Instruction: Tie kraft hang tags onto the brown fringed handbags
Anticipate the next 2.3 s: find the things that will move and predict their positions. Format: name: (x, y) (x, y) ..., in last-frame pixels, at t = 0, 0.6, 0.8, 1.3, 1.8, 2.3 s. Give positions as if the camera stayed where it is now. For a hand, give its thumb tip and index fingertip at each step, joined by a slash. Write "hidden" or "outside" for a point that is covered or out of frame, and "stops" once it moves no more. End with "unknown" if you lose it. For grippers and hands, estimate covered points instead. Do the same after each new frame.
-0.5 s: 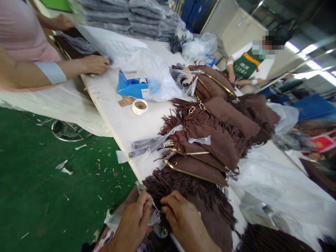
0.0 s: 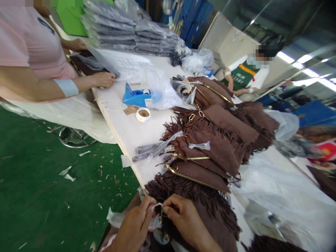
kraft hang tag with white string: (160, 208) (161, 205) (164, 206) (172, 217) (167, 221) (164, 225)
left hand: (153, 205)/(157, 207) (165, 210)/(162, 215) (162, 210)/(160, 218) (163, 212)/(165, 215) (164, 219)/(166, 203) (172, 234)/(168, 227)
right hand: (167, 206)/(163, 211) (167, 208)/(165, 214) (172, 207)/(167, 212) (184, 223)/(179, 214) (179, 225)/(175, 227) (169, 220)/(163, 224)

